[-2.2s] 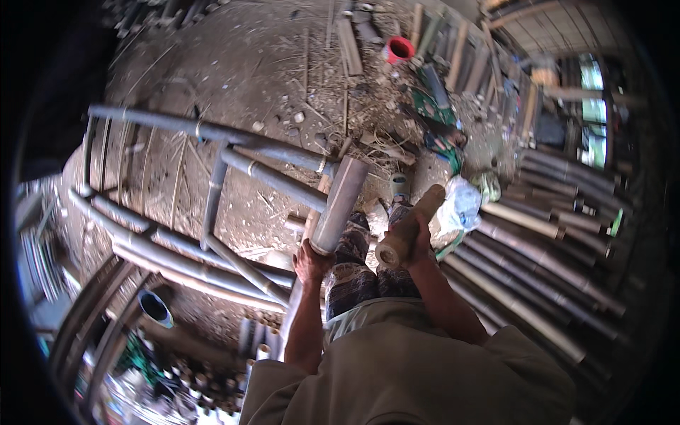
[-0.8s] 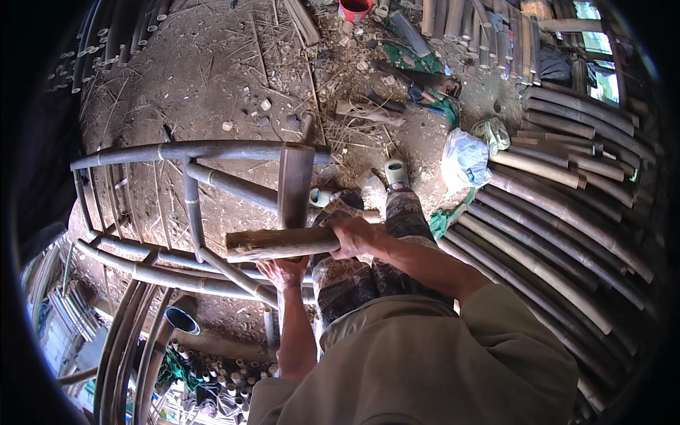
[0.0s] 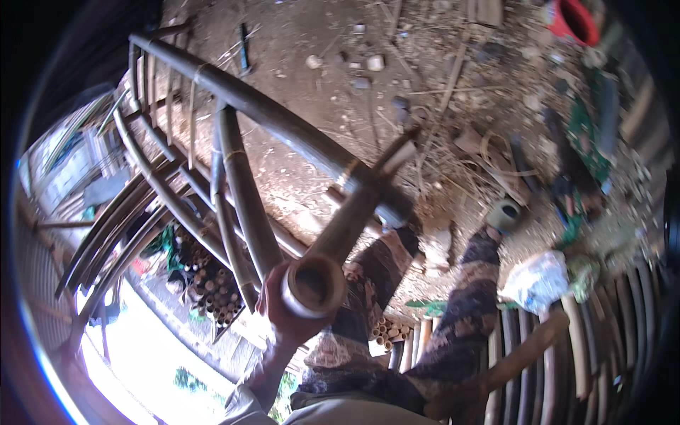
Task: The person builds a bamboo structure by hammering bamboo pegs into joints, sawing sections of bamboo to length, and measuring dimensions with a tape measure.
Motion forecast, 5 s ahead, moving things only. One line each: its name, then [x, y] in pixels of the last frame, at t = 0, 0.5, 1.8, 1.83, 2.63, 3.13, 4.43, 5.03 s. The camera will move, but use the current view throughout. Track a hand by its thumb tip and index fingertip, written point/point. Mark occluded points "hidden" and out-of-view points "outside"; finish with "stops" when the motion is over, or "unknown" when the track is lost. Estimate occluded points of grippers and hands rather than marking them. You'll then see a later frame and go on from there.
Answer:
wooden log mallet: [521, 356] [545, 314] [507, 124] [507, 124] [507, 124] [507, 124] outside [136, 340]
hand saw: [572, 159] hidden [563, 134] [567, 134] [600, 156] [623, 175] hidden hidden
left hand: [334, 289]/[288, 252] [314, 307]/[267, 265] [336, 284]/[290, 268] [339, 279]/[294, 263] [399, 177]/[357, 180] [396, 151]/[355, 158] [397, 319]/[401, 319] [314, 292]/[321, 284]
right hand: [491, 380]/[473, 371] [505, 347]/[492, 347] [573, 178]/[580, 170] [584, 187]/[591, 182] [598, 210]/[608, 207] [614, 249]/[622, 244] unknown

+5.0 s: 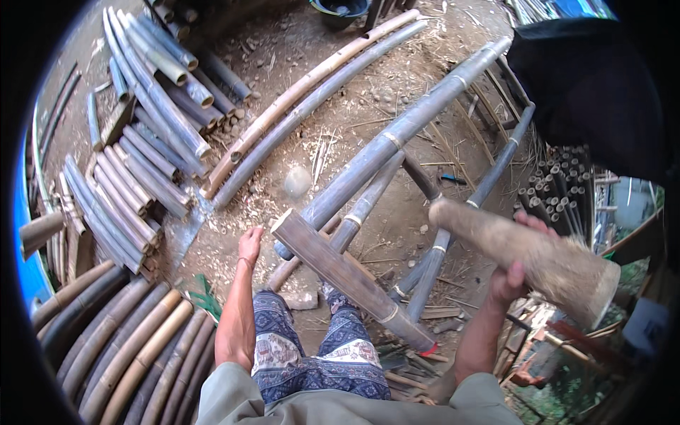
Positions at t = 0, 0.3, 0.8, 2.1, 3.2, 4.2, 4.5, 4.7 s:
wooden log mallet: [526, 255] [497, 141] [416, 104] [386, 124] [372, 130] [370, 117] [378, 125] [384, 127]
left hand: [265, 229]/[266, 228] [308, 234]/[308, 234] [302, 237]/[299, 239] [287, 239]/[284, 237] stops
right hand: [514, 261]/[552, 224] [490, 132]/[521, 115] [393, 100]/[428, 76] [359, 136]/[388, 99] [351, 133]/[368, 107] [343, 125]/[360, 94] [350, 130]/[369, 102] [351, 137]/[366, 108]

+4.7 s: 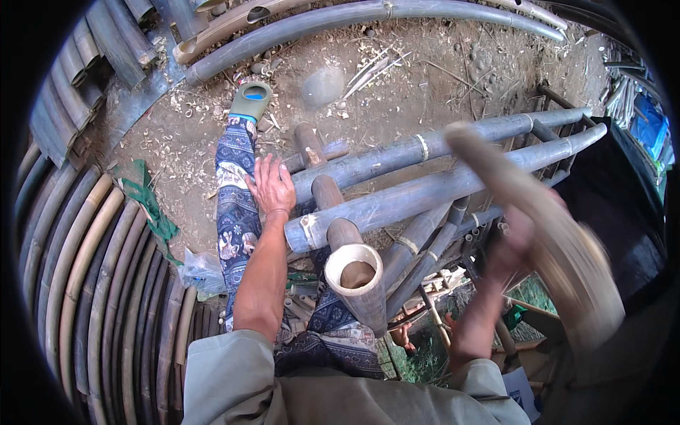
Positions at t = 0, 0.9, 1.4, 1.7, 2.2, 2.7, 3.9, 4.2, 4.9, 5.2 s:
wooden log mallet: [542, 228] [506, 188] [513, 179] [514, 220] [499, 199] [509, 183] [591, 283] [558, 259] [549, 258] [555, 249]
left hand: [283, 168]/[278, 160] [307, 205]/[304, 165] [307, 200]/[303, 161] [307, 203]/[304, 165] [307, 201]/[306, 164] [306, 205]/[305, 166] [294, 232]/[308, 194] [308, 214]/[312, 191] [300, 212]/[302, 191] [306, 216]/[309, 193]
right hand: [514, 205]/[550, 188] [476, 174]/[518, 162] [501, 185]/[532, 169] [487, 196]/[532, 185] [467, 180]/[511, 167] [477, 169]/[506, 157] [596, 286]/[602, 276] [551, 237]/[568, 238] [542, 242]/[562, 249] [552, 236]/[558, 235]

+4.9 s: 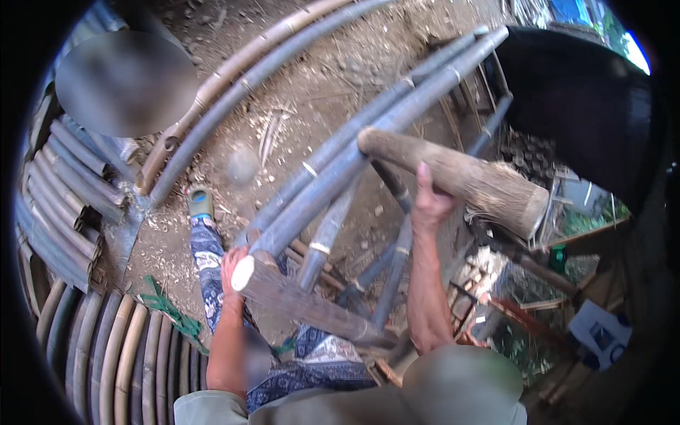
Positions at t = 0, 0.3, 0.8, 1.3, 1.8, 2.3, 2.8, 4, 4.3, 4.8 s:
wooden log mallet: [455, 176] [460, 164] [447, 352] [348, 394] [349, 353] [337, 337] [368, 315] [333, 318] [328, 301] [325, 312]
hand saw: hidden hidden hidden hidden hidden hidden hidden [352, 348] [352, 348] [316, 330]
left hand: [252, 264]/[247, 249] [255, 265]/[249, 247] [249, 259]/[241, 239] [266, 286]/[254, 273] [312, 276]/[299, 270] [304, 283]/[289, 274] [308, 285]/[290, 282] [309, 277]/[320, 258] [316, 270]/[325, 258] [336, 273]/[341, 264]
right hand: [427, 168]/[468, 158] [434, 155]/[460, 149] [461, 365]/[454, 341] [340, 410]/[347, 380] [340, 337]/[329, 336] [333, 323]/[304, 332] [360, 311]/[341, 301] [314, 323]/[329, 322] [311, 309]/[323, 310] [294, 333]/[300, 334]

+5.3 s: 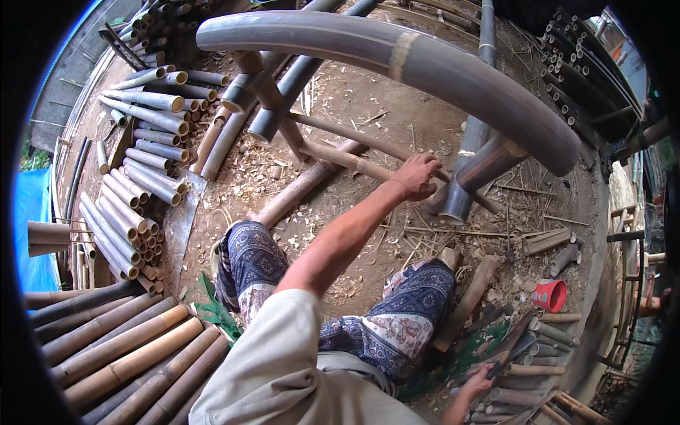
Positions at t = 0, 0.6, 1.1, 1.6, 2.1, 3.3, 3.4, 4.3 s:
hand saw: [509, 346] [550, 305] [163, 128] [163, 147] [169, 153] [177, 161] [180, 157] [188, 129]
left hand: [428, 183]/[432, 168] [280, 144]/[279, 131] [269, 109]/[278, 113] [290, 112]/[293, 116] [288, 113]/[289, 115] [281, 114]/[286, 112] [280, 114]/[285, 112] [290, 117]/[293, 115]
right hand: [486, 365]/[487, 365] [403, 354]/[435, 337] [181, 209]/[194, 186] [207, 227]/[223, 214] [204, 231]/[220, 218] [211, 227]/[225, 212] [211, 227]/[224, 211] [235, 181]/[258, 168]

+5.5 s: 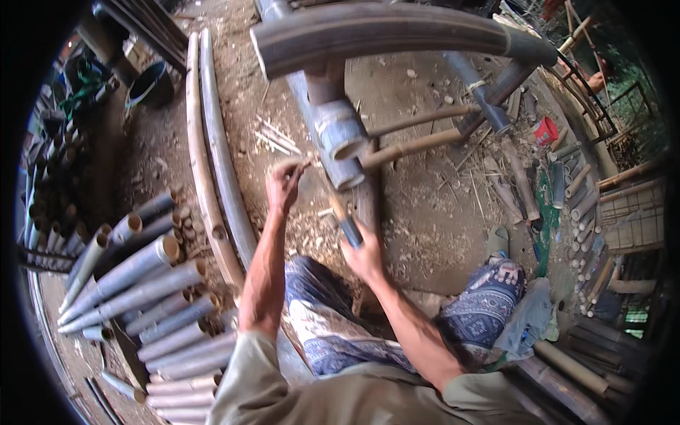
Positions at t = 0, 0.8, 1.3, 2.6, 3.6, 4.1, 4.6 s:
wooden log mallet: [521, 178] [521, 178] [521, 178] [521, 178] [473, 170] [495, 160] [482, 168]
hand saw: [334, 200] [479, 243] [577, 185] [478, 142] [483, 145] stops
left hand: [303, 168]/[300, 167] [321, 17]/[311, 3] [500, 130]/[466, 96] [468, 111]/[453, 104] [419, 148]/[411, 141] stops
right hand: [350, 259]/[354, 233] [512, 305]/[512, 264] [588, 215]/[593, 206] [498, 186]/[502, 164] [465, 191]/[464, 182] [482, 174]/[485, 173] [474, 191]/[473, 177]

